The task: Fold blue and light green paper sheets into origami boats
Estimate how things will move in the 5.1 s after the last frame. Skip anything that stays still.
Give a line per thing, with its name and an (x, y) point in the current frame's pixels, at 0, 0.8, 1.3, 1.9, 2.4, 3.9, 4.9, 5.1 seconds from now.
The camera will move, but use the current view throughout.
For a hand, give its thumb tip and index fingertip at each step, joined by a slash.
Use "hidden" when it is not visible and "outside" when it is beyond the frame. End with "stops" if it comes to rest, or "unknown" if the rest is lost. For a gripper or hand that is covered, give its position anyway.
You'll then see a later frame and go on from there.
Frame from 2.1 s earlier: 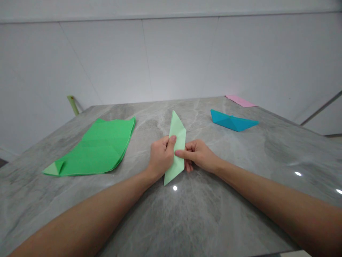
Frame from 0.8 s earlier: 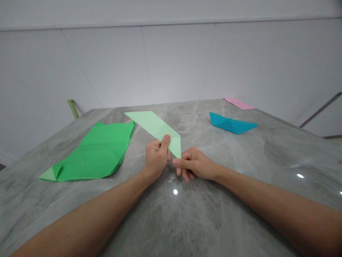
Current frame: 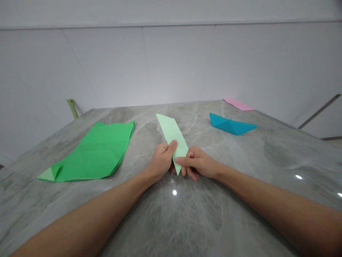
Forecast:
light green paper boat: (173, 139) (181, 155) (179, 172) (176, 180) (175, 186) (186, 170) (173, 146) (175, 146)
left hand: (179, 141)/(179, 158) (186, 145)/(181, 159) (186, 148)/(184, 165) (185, 149)/(186, 163) (192, 156)/(199, 172) (190, 153)/(184, 170) (177, 143)/(174, 159) (180, 145)/(177, 159)
right hand: (176, 159)/(185, 175) (180, 157)/(195, 176) (183, 159)/(195, 172) (185, 156)/(199, 169) (189, 151)/(201, 163) (183, 142)/(193, 155) (179, 152)/(187, 162) (179, 151)/(187, 161)

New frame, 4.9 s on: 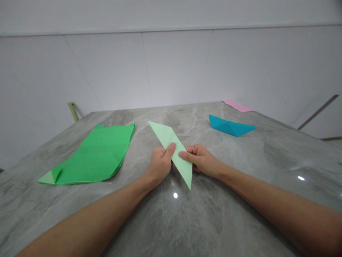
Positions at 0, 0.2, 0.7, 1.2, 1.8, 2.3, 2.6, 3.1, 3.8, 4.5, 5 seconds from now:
light green paper boat: (173, 148) (175, 148) (167, 140) (160, 138) (133, 136) (162, 138) (175, 139) (175, 144) (219, 125) (222, 125) (185, 145)
blue paper boat: (230, 128) (230, 128) (230, 128) (230, 128) (230, 128) (230, 128) (230, 128) (230, 128) (230, 128) (212, 123) (176, 135)
left hand: (178, 145)/(174, 161) (180, 147)/(178, 162) (177, 145)/(177, 164) (173, 142)/(172, 161) (150, 136)/(153, 149) (167, 136)/(168, 139) (161, 133)/(159, 136) (167, 145)/(164, 137) (170, 145)/(169, 135) (170, 144)/(167, 137) (166, 137)/(169, 136)
right hand: (179, 154)/(187, 164) (179, 153)/(187, 163) (178, 152)/(184, 164) (176, 155)/(185, 167) (175, 167)/(186, 175) (186, 142)/(182, 144) (194, 133)/(193, 139) (181, 151)/(183, 148) (218, 127)/(221, 128) (224, 128)/(227, 129) (192, 144)/(193, 149)

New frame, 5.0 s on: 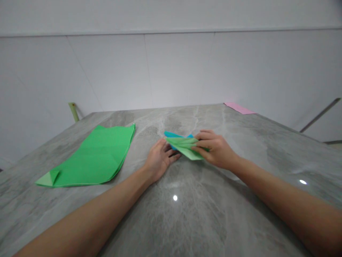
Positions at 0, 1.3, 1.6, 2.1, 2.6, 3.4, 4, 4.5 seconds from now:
light green paper boat: (187, 147) (209, 152) (209, 154) (209, 154) (210, 154) (210, 157) (211, 162) (211, 166)
blue paper boat: (179, 138) (203, 174) (203, 174) (202, 176) (202, 174) (204, 177) (204, 181) (203, 182)
left hand: (167, 139)/(171, 138) (182, 150)/(182, 147) (183, 150)/(182, 147) (182, 151)/(182, 147) (183, 149)/(183, 148) (185, 150)/(184, 149) (183, 151)/(185, 151) (182, 149)/(183, 152)
right hand: (194, 146)/(195, 152) (207, 151)/(208, 161) (208, 151)/(207, 161) (207, 150)/(204, 161) (203, 152)/(204, 160) (198, 159)/(192, 162) (199, 160)/(203, 168) (198, 162)/(200, 169)

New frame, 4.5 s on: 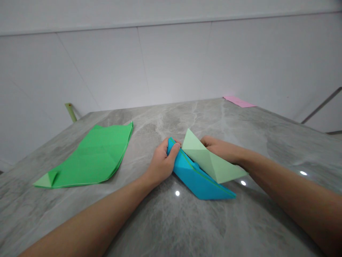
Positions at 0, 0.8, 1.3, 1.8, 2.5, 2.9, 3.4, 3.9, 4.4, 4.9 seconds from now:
light green paper boat: (209, 161) (192, 162) (175, 138) (177, 140) (179, 144) (180, 146) (181, 148) (178, 144) (199, 126) (206, 123)
blue paper boat: (197, 178) (192, 174) (174, 147) (174, 150) (184, 162) (187, 164) (187, 166) (185, 158) (198, 133) (204, 128)
left hand: (179, 145)/(180, 148) (170, 136)/(171, 141) (159, 132)/(156, 133) (165, 139)/(158, 134) (170, 138)/(164, 134) (173, 140)/(175, 143) (175, 141)/(177, 145) (172, 141)/(174, 143) (168, 143)/(170, 139) (169, 144)/(170, 140)
right hand: (196, 158)/(198, 164) (182, 154)/(178, 156) (190, 146)/(187, 146) (186, 149)/(184, 151) (190, 145)/(186, 150) (189, 142)/(185, 143) (187, 143)/(187, 139) (189, 151)/(182, 144) (203, 130)/(204, 131) (209, 128)/(209, 129)

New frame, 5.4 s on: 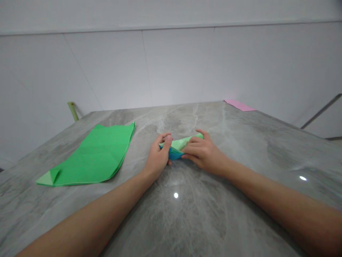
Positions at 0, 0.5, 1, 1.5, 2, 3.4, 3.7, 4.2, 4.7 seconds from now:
light green paper boat: (181, 143) (187, 144) (187, 142) (184, 139) (187, 140) (219, 126) (217, 130) (231, 126) (231, 126)
blue paper boat: (176, 153) (184, 153) (186, 150) (181, 150) (183, 152) (215, 134) (213, 134) stops
left hand: (171, 137)/(172, 135) (165, 135)/(172, 141) (166, 135)/(172, 141) (171, 136)/(174, 143) (176, 140)/(178, 146) (183, 150)/(182, 144) (181, 150)/(182, 147) (131, 148)/(118, 144) (129, 147)/(118, 144)
right hand: (183, 155)/(184, 156) (201, 127)/(198, 129) (200, 129)/(201, 130) (191, 146)/(189, 145) (193, 148)/(194, 152) (225, 131)/(218, 131) (220, 128)/(212, 132) (203, 147)/(195, 151) (202, 147)/(194, 152)

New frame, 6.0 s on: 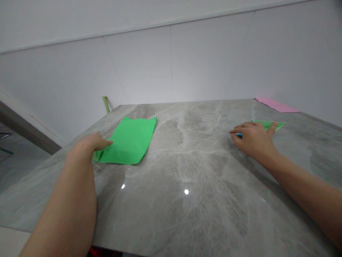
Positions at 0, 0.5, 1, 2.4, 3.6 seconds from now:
bright green paper sheet: (130, 141) (130, 141) (129, 140) (200, 148) (207, 178)
left hand: (114, 143)/(103, 144) (107, 142)/(101, 142) (97, 141)/(90, 136) (183, 162)/(191, 148) (193, 146)/(187, 133)
right hand: (233, 133)/(230, 135) (232, 134)/(230, 136) (232, 134)/(231, 136) (207, 163)/(199, 146) (205, 147)/(208, 133)

